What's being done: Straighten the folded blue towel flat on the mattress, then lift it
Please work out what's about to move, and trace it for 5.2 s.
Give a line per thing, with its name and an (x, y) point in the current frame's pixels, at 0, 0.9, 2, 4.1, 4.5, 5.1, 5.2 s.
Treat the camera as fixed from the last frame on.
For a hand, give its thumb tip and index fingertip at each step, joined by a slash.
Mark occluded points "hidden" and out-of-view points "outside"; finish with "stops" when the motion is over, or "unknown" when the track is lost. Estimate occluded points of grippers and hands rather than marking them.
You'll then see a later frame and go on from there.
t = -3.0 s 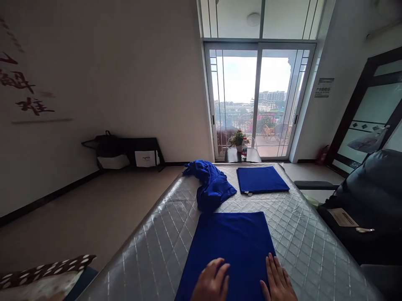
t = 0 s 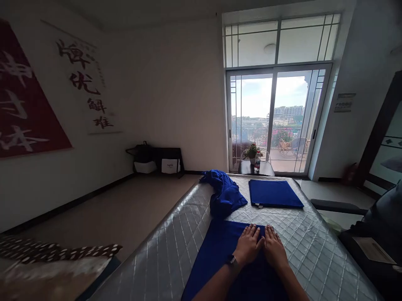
folded blue towel: (235, 261) (237, 258) (237, 263) (232, 279) (238, 273) (239, 269) (239, 269)
left hand: (262, 241)/(260, 230) (218, 225)/(218, 220) (213, 222)/(216, 222) (192, 228)/(195, 227) (209, 231)/(211, 229) (210, 228)/(217, 225) (210, 228)/(217, 225)
right hand: (264, 239)/(266, 229) (263, 238)/(265, 227) (269, 234)/(270, 225) (290, 249)/(291, 246) (274, 234)/(272, 233) stops

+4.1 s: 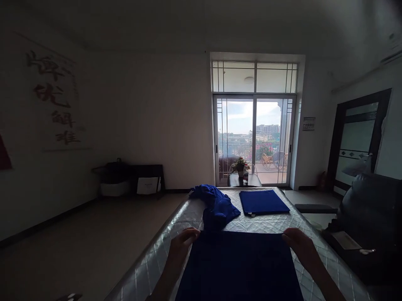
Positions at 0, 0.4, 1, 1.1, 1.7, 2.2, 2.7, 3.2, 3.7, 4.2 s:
left hand: (198, 233)/(199, 233) (207, 241)/(210, 239) (207, 239)/(214, 235) (207, 240)/(214, 235) (258, 243)/(254, 235) (221, 244)/(213, 235) (267, 246)/(261, 237) (224, 241)/(216, 234) (224, 242)/(216, 234) (235, 239)/(224, 233)
right hand: (283, 235)/(284, 235) (268, 234)/(266, 234) (269, 234)/(266, 232) (269, 234)/(267, 233) (261, 246)/(263, 235) stops

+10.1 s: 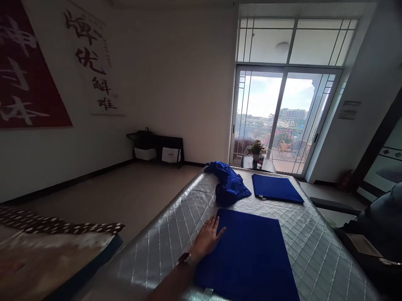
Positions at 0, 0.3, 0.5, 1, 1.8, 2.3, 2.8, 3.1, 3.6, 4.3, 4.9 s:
left hand: (225, 229)/(219, 217) (225, 229)/(219, 218) (225, 229)/(219, 218) (228, 229)/(219, 217) (237, 227)/(232, 216) (236, 225)/(226, 214) (265, 251)/(260, 235) (228, 249)/(221, 231) (256, 262)/(250, 241) (214, 262)/(213, 240) (213, 264)/(213, 262)

